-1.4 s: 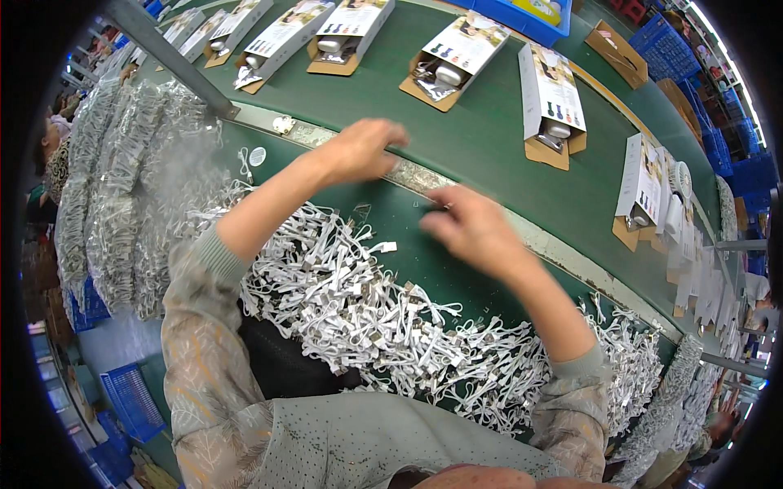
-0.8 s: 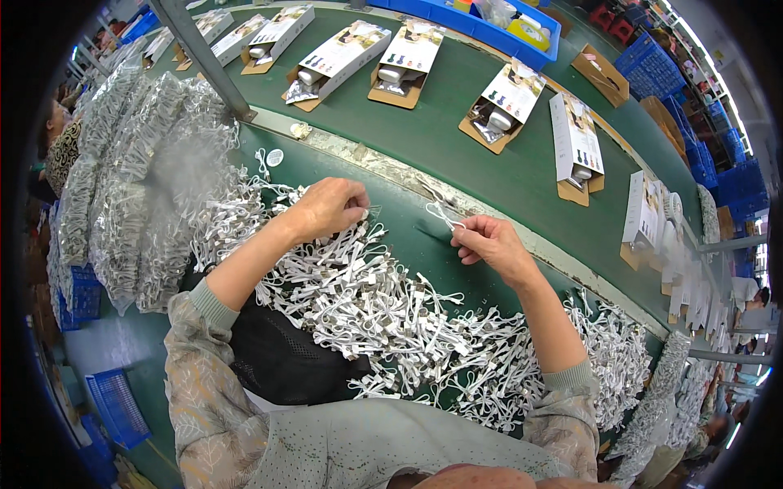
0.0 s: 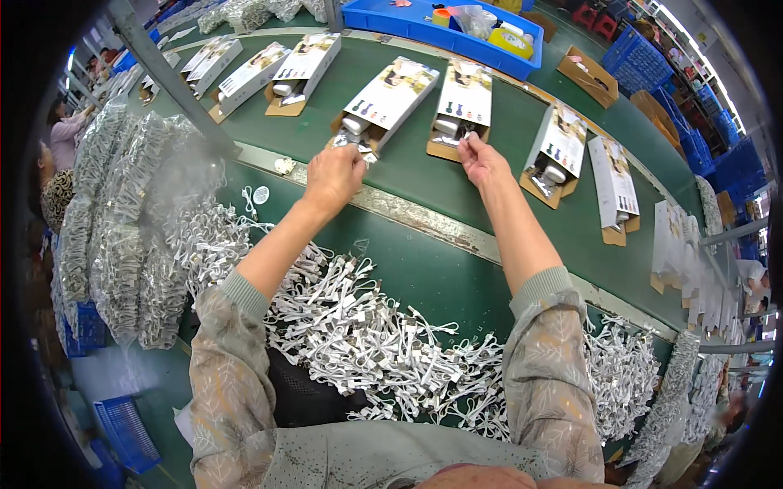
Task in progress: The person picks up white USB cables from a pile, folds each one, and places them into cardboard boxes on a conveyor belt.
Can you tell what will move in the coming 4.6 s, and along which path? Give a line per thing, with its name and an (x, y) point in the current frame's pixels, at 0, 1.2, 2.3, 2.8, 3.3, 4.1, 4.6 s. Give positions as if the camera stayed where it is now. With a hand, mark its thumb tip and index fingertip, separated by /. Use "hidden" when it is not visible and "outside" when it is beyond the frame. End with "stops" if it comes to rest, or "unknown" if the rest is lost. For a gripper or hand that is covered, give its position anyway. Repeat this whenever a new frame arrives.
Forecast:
white USB cable: hidden (467, 269) (543, 235) (575, 249) hidden hidden hidden
white USB cable: hidden (384, 253) (527, 233) (574, 252) (617, 262) hidden hidden
white USB cable: hidden hidden hidden hidden hidden (570, 324) (586, 244)
white USB cable: hidden hidden hidden hidden hidden (564, 307) (518, 272)
left hand: (365, 167)/(360, 168) (372, 253)/(370, 249) (507, 235)/(518, 216) (570, 250)/(567, 249) (615, 268)/(618, 260) (542, 336)/(539, 330) (513, 275)/(505, 279)
right hand: (470, 135)/(465, 141) (476, 250)/(470, 252) (554, 235)/(549, 235) (596, 239)/(593, 246) (650, 269)/(646, 276) (573, 338)/(576, 330) (589, 249)/(587, 255)

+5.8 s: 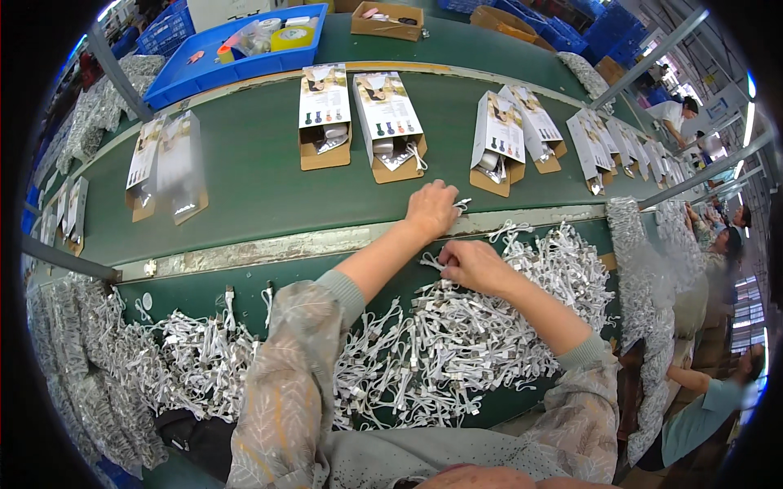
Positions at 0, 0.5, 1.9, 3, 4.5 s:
white USB cable: (461, 205) (402, 181) (337, 173) (337, 173) hidden
white USB cable: (432, 260) (434, 196) (473, 146) hidden hidden
white USB cable: hidden hidden hidden (324, 228) (283, 272)
left hand: (451, 209)/(449, 197) (399, 192)/(389, 192) (363, 233)/(366, 219) (312, 244)/(308, 246) (275, 289)/(274, 287)
right hand: (448, 274)/(450, 262) (443, 209)/(446, 215) (474, 150)/(474, 141) (359, 156)/(369, 156) (392, 218)/(398, 211)

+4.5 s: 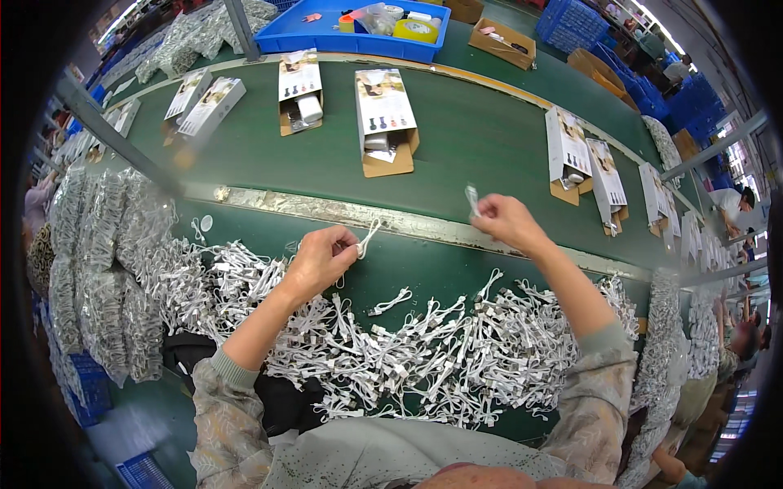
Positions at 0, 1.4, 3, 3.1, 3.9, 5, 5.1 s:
white USB cable: hidden (376, 295) (404, 166) (404, 166) hidden hidden hidden
left hand: (355, 249)/(353, 249) (330, 267)/(347, 255) (332, 148)/(329, 146) (338, 145)/(335, 144) (337, 230)/(332, 223) (288, 283)/(290, 231) (284, 333)/(288, 275)
right hand: (478, 222)/(483, 217) (390, 276)/(399, 264) (393, 183)/(397, 180) (393, 196)/(397, 193) (391, 234)/(395, 231) stops

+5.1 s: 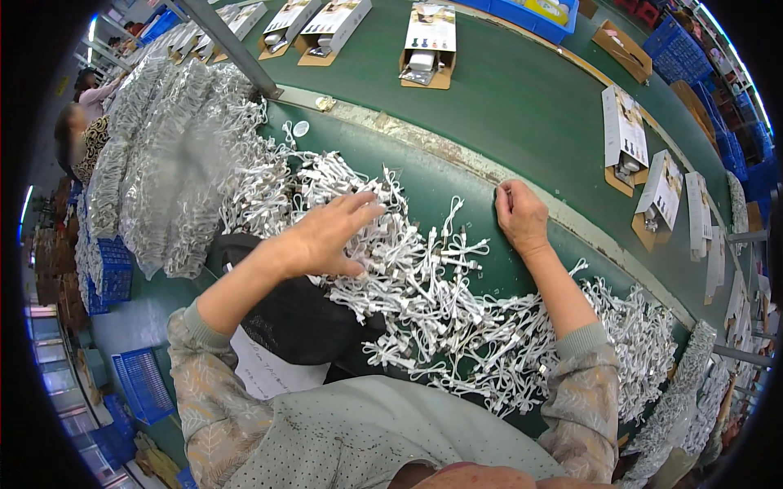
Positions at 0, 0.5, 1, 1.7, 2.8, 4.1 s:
bunch of white USB cables: (382, 242) (423, 211) (409, 200) (449, 212) stops
white USB cable: hidden hidden (475, 202) (487, 145) (492, 174) (559, 139)
white USB cable: hidden hidden hidden (414, 167) (450, 161) (429, 79)
white USB cable: hidden hidden hidden hidden (466, 172) (445, 96)
left hand: (361, 261)/(385, 202) (399, 184)/(397, 170) (394, 170)/(395, 159) (420, 179)/(415, 178) (444, 163)/(439, 167) (428, 76)/(428, 84)
right hand: (501, 191)/(506, 192) (501, 189)/(503, 189) (495, 211)/(479, 193) (497, 157)/(490, 160) (501, 173)/(503, 179) (553, 160)/(555, 158)

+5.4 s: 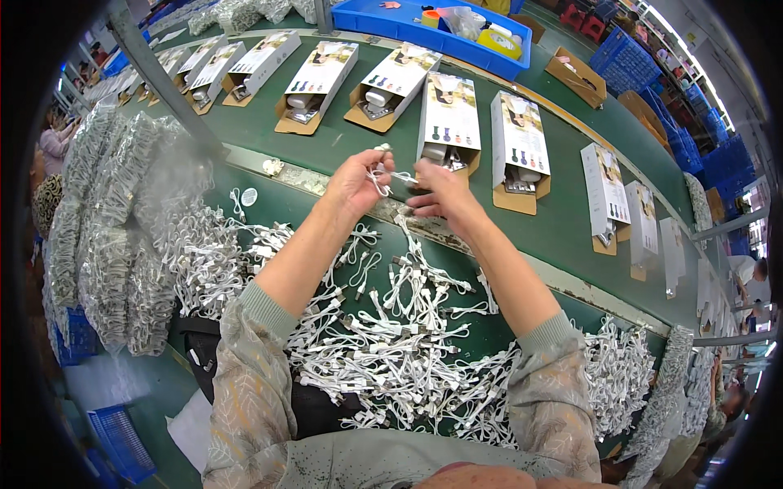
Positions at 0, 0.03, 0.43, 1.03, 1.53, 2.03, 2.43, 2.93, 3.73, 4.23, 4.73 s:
white USB cable: (379, 181) (387, 183) (354, 178) (402, 138) hidden hidden hidden hidden hidden hidden hidden
white USB cable: (404, 178) (408, 179) (430, 143) (476, 132) (534, 159) (559, 171) hidden hidden hidden hidden hidden
white USB cable: hidden hidden hidden hidden hidden hidden (464, 285) (421, 167) hidden hidden hidden
white USB cable: (488, 293) (488, 293) (488, 293) (488, 293) (488, 293) (488, 293) (489, 289) (488, 185) hidden hidden hidden
white USB cable: hidden hidden hidden hidden hidden hidden hidden hidden hidden (367, 220) (420, 142)
left hand: (384, 148)/(387, 149) (390, 151)/(394, 152) (356, 142)/(362, 169) (398, 136)/(397, 133) (452, 143)/(458, 153) (478, 211)/(480, 209) (452, 279)/(448, 268) (413, 188)/(413, 193) (495, 245)/(527, 220) unknown
right hand: (432, 162)/(419, 181) (424, 171)/(415, 184) (426, 158)/(416, 160) (487, 144)/(483, 144) (536, 180)/(529, 169) (570, 179)/(561, 174) (494, 292)/(506, 294) (488, 196)/(479, 196) (488, 180)/(477, 197) (371, 234)/(383, 233) (420, 146)/(418, 158)

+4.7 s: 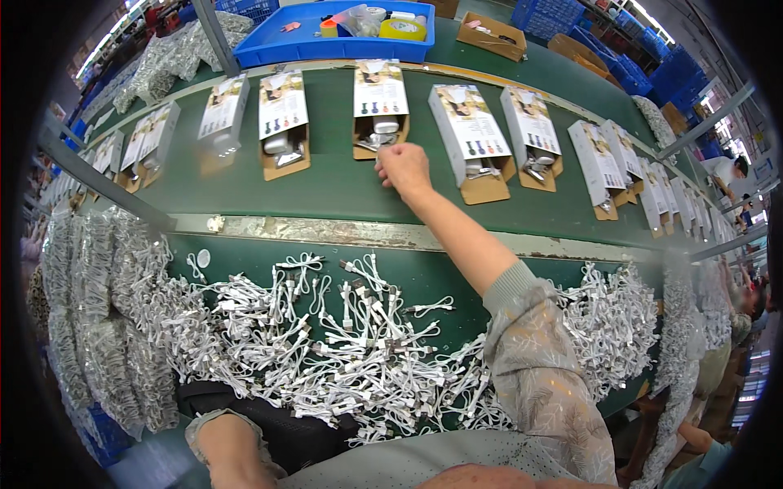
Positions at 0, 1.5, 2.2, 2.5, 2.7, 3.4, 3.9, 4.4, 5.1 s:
white USB cable: hidden hidden (355, 309) (342, 263) (316, 233) (296, 168) (344, 158) hidden hidden
white USB cable: hidden hidden hidden (332, 275) (313, 254) (298, 183) (331, 167) (243, 193) hidden
white USB cable: hidden hidden (392, 307) (386, 249) (363, 197) (373, 153) (373, 153) (373, 153) hidden
white USB cable: hidden hidden hidden (387, 266) (383, 258) (389, 256) (385, 255) (341, 190) hidden
left hand: outside (317, 162)/(309, 169) (341, 303)/(344, 296) (314, 263)/(311, 272) (295, 242)/(293, 251) (291, 185)/(290, 194) (319, 171)/(320, 181) (240, 204)/(237, 202) (283, 223)/(278, 202)
right hand: (381, 151)/(381, 163) (463, 162)/(467, 167) (416, 297)/(415, 289) (412, 258)/(411, 268) (386, 213)/(385, 223) (383, 199)/(392, 202) (406, 256)/(396, 235) (357, 200)/(362, 208) (325, 181)/(335, 187)

